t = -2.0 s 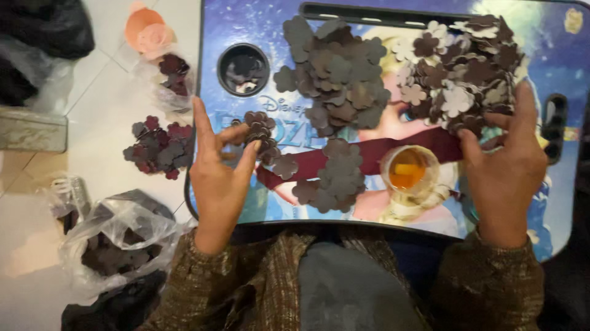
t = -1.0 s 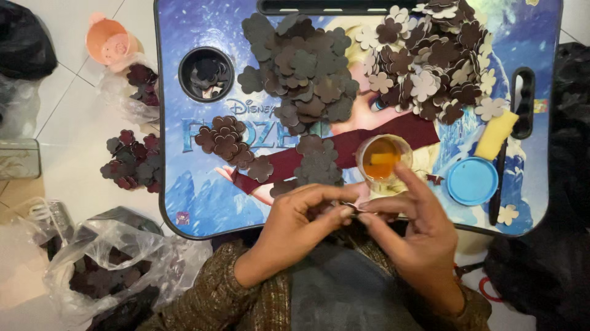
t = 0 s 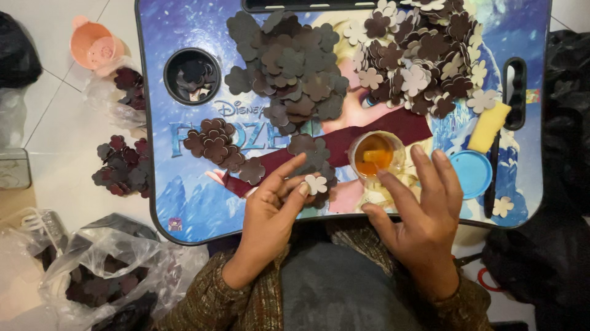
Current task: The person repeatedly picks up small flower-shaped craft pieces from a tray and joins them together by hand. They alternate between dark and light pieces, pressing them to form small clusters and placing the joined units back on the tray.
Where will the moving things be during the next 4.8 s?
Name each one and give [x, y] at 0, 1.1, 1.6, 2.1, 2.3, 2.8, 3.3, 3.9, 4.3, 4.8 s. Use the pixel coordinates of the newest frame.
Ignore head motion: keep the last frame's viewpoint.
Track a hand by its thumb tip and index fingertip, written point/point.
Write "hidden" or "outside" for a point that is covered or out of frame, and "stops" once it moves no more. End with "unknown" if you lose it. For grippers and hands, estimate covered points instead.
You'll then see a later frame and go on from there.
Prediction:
small brown flower cutout with white back: [315, 184] [342, 206] [334, 210] [302, 236] [303, 235] [331, 227] [331, 232] [333, 226] [335, 221] [331, 223]
dark brown flower cutout: hidden hidden hidden hidden hidden hidden hidden [289, 203] [293, 201] [298, 210]
left hand: [304, 189]/[303, 157] [323, 207]/[319, 166] [316, 207]/[311, 166] [292, 226]/[296, 181] [276, 216]/[280, 197] [283, 185]/[274, 165] [292, 210]/[289, 203] [279, 203]/[269, 186] [293, 201]/[288, 192] [282, 208]/[294, 186]
right hand: [365, 202]/[386, 174] [360, 227]/[339, 211] [378, 225]/[375, 215] [315, 236]/[325, 219] [321, 237]/[328, 224] [344, 232]/[358, 213] [345, 234]/[360, 215] [345, 227]/[360, 203] [350, 222]/[364, 198] [348, 229]/[365, 187]

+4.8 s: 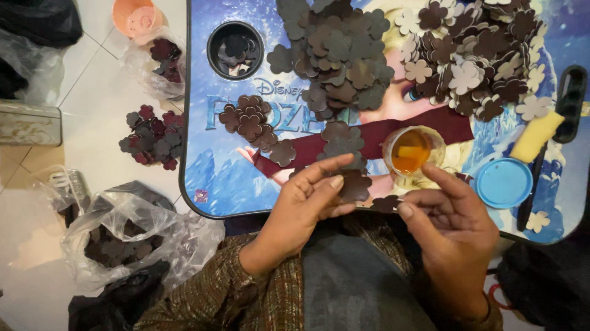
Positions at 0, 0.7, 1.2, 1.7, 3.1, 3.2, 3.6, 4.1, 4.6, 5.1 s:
small brown flower cutout with white back: [387, 203] [365, 199] [362, 196] [359, 194] [366, 192] [366, 192] [367, 192] [360, 192] [252, 117] [255, 122]
dark brown flower cutout: [353, 186] [362, 197] [360, 194] [358, 192] [365, 190] [366, 190] [366, 190] [358, 191] [252, 116] [255, 121]
left hand: [336, 182]/[349, 162] [336, 182]/[356, 166] [338, 179]/[354, 161] [356, 196]/[350, 152] [361, 191]/[354, 149] [362, 190]/[355, 150] [361, 207]/[351, 145] [354, 200]/[344, 149] [252, 122]/[213, 68] [351, 157]/[351, 136]
right hand: [406, 211]/[431, 169] [382, 200]/[397, 157] [377, 193]/[395, 153] [376, 194]/[396, 153] [379, 193]/[397, 150] [378, 194]/[396, 151] [380, 189]/[400, 147] [369, 194]/[388, 150] [419, 187]/[453, 143] [444, 157]/[464, 133]

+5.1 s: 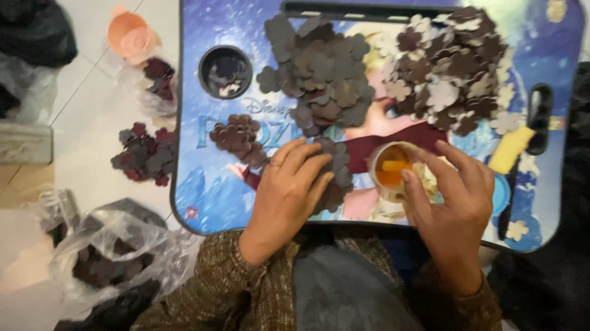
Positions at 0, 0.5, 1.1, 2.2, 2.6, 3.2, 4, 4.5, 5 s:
small brown flower cutout with white back: hidden [464, 99] [500, 153] [358, 199] [357, 197] [360, 214] [351, 214] [350, 217] [347, 230]
left hand: [327, 176]/[326, 157] [345, 184]/[343, 160] [380, 206]/[379, 170] [353, 200]/[360, 185] [349, 198]/[355, 176] [349, 212]/[351, 178] [338, 208]/[337, 172] [340, 211]/[338, 172] [322, 205]/[327, 188]
right hand: [410, 176]/[424, 155] [468, 104]/[514, 60] [514, 166]/[580, 138] [391, 191]/[412, 169] [398, 219]/[420, 198] [384, 245]/[380, 223] [365, 234]/[349, 217] [379, 224]/[382, 207] [360, 238]/[376, 211]

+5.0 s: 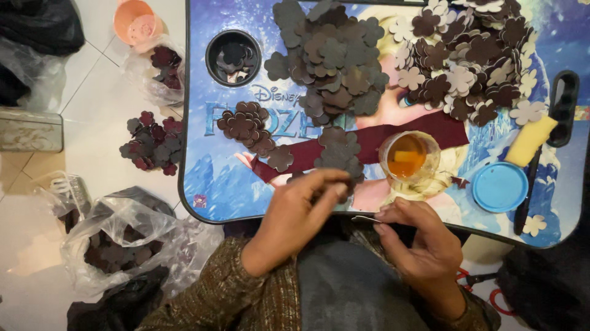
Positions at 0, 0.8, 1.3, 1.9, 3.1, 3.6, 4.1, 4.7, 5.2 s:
small brown flower cutout with white back: [366, 218] [367, 220] [355, 211] [376, 214] [358, 197] [366, 201] [374, 214] [392, 224] [452, 244]
bunch of dark flower cutouts: [334, 76] [334, 76] [334, 76] [346, 69] [331, 99] [334, 87] [337, 87] [372, 97] [416, 87]
left hand: [338, 191]/[343, 172] [330, 165]/[334, 147] [307, 173]/[298, 154] [347, 120]/[352, 74] [317, 124]/[309, 105] [317, 81]/[309, 70] [328, 61]/[325, 39] [383, 96]/[393, 77] [425, 69]/[442, 37]
right hand: [379, 227]/[400, 197] [380, 227]/[391, 201] [367, 218]/[376, 190] [388, 221]/[396, 191] [373, 206]/[379, 173] [381, 209]/[389, 177] [391, 222]/[398, 191] [409, 231]/[416, 202] [468, 251]/[477, 217]

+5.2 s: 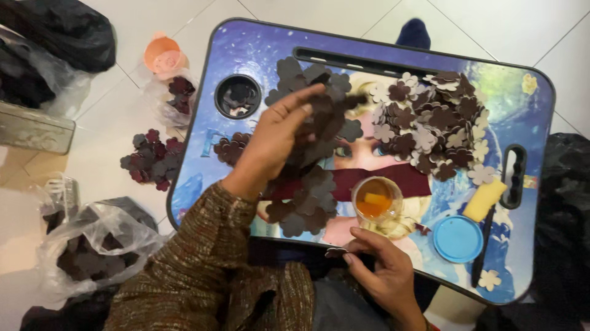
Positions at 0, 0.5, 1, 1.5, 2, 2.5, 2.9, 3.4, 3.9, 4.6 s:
small brown flower cutout with white back: [336, 252] [383, 241] [361, 212] [348, 210] [342, 215] [320, 213] [317, 214] [327, 226] [325, 226] [288, 212]
dark brown flower cutout: hidden hidden hidden hidden [275, 133] [273, 183] [287, 207] [285, 204] [284, 194] [284, 205]
bunch of dark flower cutouts: [318, 124] [332, 146] [292, 133] stops
left hand: [309, 110]/[322, 90] [325, 113]/[332, 96] [299, 110]/[296, 90] [291, 111]/[287, 99] [268, 130]/[261, 130] [261, 176]/[279, 157] [271, 193]/[295, 176] [285, 207]/[285, 155] [271, 192]/[295, 181] [263, 185]/[298, 192]
right hand: [349, 260]/[355, 230] [396, 247]/[403, 215] [371, 217]/[384, 187] [361, 216]/[372, 187] [355, 221]/[368, 192] [335, 220]/[349, 190] [330, 220]/[346, 188] [341, 232]/[357, 201] [339, 232]/[357, 201] [302, 217]/[314, 184]

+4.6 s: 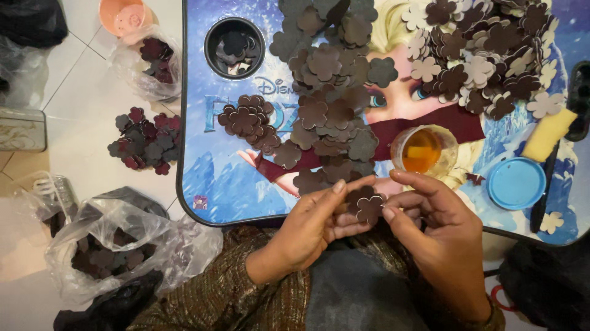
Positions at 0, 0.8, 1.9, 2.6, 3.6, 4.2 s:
small brown flower cutout with white back: [371, 209] [359, 208] [359, 214] [385, 231] [392, 230] [380, 223]
dark brown flower cutout: [362, 201] [358, 206] [357, 213] [384, 229] [391, 228] [379, 221]
left hand: [338, 183]/[371, 182] [335, 186]/[363, 182] [357, 212]/[362, 181] [373, 232]/[371, 213] [384, 229]/[377, 198] [374, 229]/[367, 193]
right hand: [389, 214]/[397, 174] [374, 213]/[385, 168] [389, 228]/[405, 187] [400, 237]/[416, 193] [403, 236]/[421, 193] [392, 232]/[411, 189]

